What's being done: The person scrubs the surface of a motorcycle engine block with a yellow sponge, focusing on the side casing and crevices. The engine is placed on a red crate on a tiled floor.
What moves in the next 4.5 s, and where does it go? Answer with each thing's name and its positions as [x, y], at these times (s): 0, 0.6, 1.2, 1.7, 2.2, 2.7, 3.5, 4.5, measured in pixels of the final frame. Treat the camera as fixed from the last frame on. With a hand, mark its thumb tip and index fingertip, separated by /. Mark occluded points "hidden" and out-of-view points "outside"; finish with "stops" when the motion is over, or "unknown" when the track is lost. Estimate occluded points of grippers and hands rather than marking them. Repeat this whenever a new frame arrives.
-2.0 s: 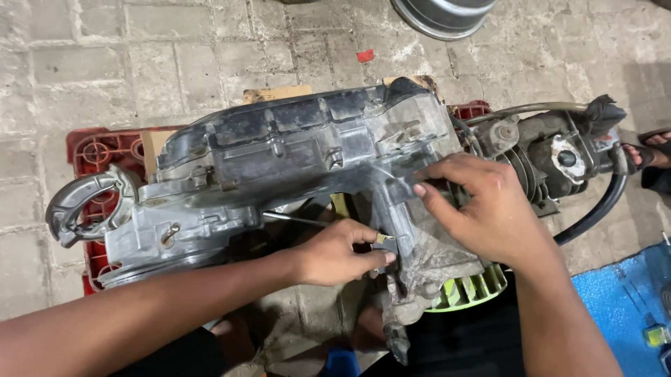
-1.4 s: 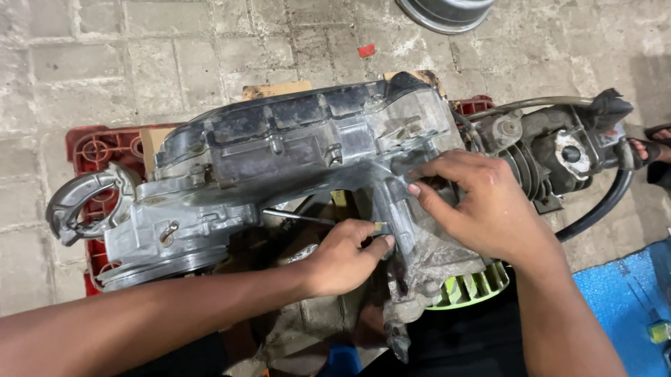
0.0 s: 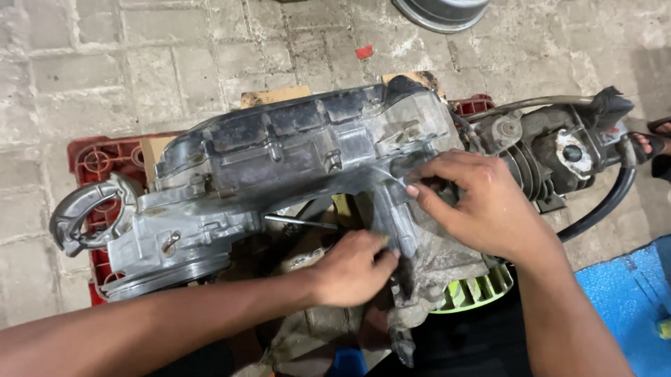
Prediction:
left hand: [399, 252]/[384, 275] [398, 247]/[391, 270] [391, 236]/[385, 259] [399, 244]/[384, 267] [393, 236]/[381, 261] [392, 234]/[379, 262] [396, 241]/[385, 269] [403, 254]/[384, 274]

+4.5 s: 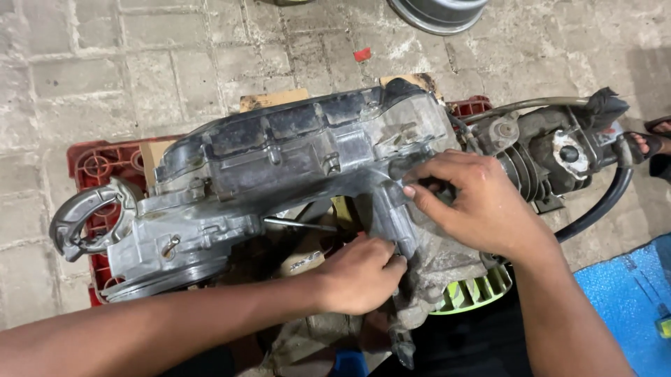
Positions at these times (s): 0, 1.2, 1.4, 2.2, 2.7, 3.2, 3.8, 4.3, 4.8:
small yellow and gray scrubbing pad: hidden [386, 249] [384, 241] [389, 282] [391, 264] [385, 248] [389, 244] [393, 251] [392, 250]
left hand: [404, 256]/[385, 276] [400, 251]/[396, 241] [395, 247]/[396, 249] [369, 287]/[384, 272] [378, 266]/[374, 259] [387, 241]/[384, 226] [392, 240]/[400, 258] [392, 239]/[383, 262] [389, 236]/[375, 261]

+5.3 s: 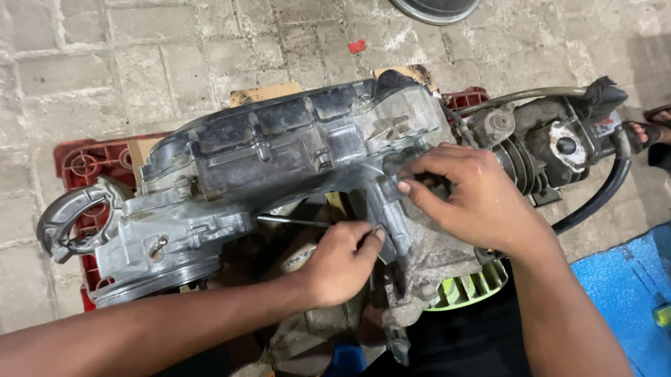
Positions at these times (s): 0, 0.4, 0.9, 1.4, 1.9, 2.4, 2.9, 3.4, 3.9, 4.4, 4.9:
left hand: [382, 232]/[369, 256] [384, 246]/[373, 270] [388, 240]/[379, 264] [387, 240]/[379, 265] [385, 230]/[374, 257] [382, 227]/[373, 257] [387, 235]/[381, 263] [386, 243]/[379, 272] [386, 239]/[393, 258] [385, 240]/[394, 239] [384, 230]/[381, 251]

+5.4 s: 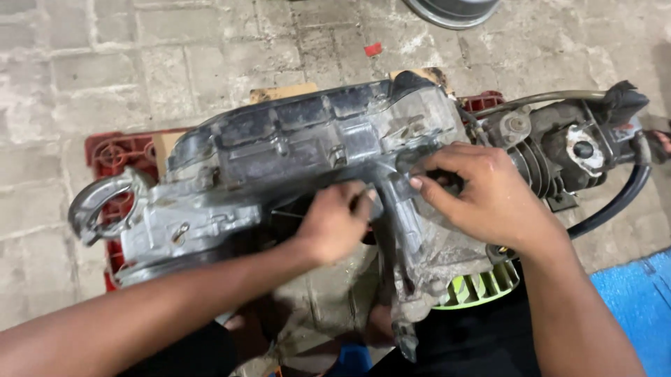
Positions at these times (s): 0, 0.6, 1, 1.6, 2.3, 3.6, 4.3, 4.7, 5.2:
small yellow and gray scrubbing pad: [370, 204] [377, 223] [368, 213] [365, 219] [366, 216] [363, 222] [362, 215] [373, 218] [367, 210]
left hand: [373, 193]/[366, 215] [374, 213]/[384, 228] [376, 213]/[381, 211] [373, 215]/[378, 218] [375, 212]/[378, 226] [372, 219]/[376, 231] [372, 211]/[372, 224] [386, 215]/[367, 239] [376, 211]/[360, 202]
right hand: [415, 182]/[414, 170] [419, 195]/[418, 187] [423, 185]/[419, 179] [416, 183]/[414, 178] stops

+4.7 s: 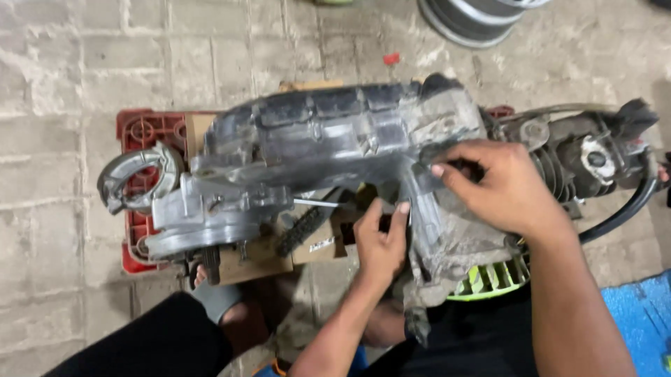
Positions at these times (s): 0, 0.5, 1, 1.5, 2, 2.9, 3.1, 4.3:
small yellow and gray scrubbing pad: [390, 208] [382, 204] [388, 203] [386, 201] [387, 206] [390, 204] [388, 201] [479, 196]
left hand: [403, 206]/[383, 229] [392, 204]/[375, 196] [389, 202]/[393, 209] [389, 200]/[389, 205] [395, 207]/[386, 217] [401, 209]/[393, 208] [398, 205]/[392, 202] [482, 210]/[470, 218]
right hand: [436, 169]/[434, 164] [438, 166]/[436, 164] [443, 169]/[438, 163] [442, 167]/[440, 164] [439, 166]/[437, 163] [440, 167]/[437, 164] [439, 169]/[436, 165] [419, 217]/[413, 202]

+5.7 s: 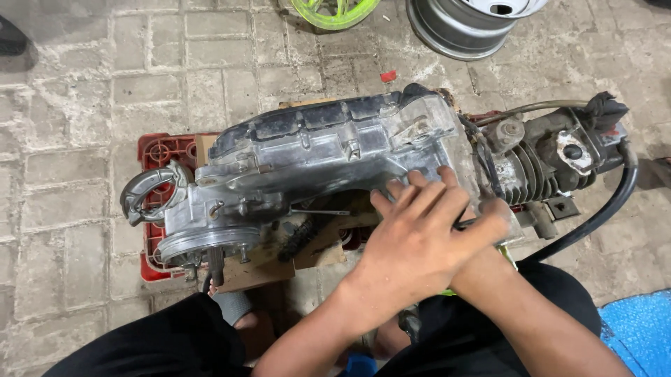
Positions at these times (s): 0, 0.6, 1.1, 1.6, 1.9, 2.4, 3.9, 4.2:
left hand: [461, 216]/[472, 200] [477, 224]/[480, 202] [399, 199]/[402, 201] [379, 201]/[377, 212] [377, 200]/[379, 201] [376, 198]/[380, 192] [379, 199]/[380, 211] [380, 198]/[381, 209]
right hand: [416, 181]/[410, 176] [386, 196]/[376, 187] [430, 195]/[410, 172] [417, 186]/[421, 168] [414, 187]/[417, 170] stops

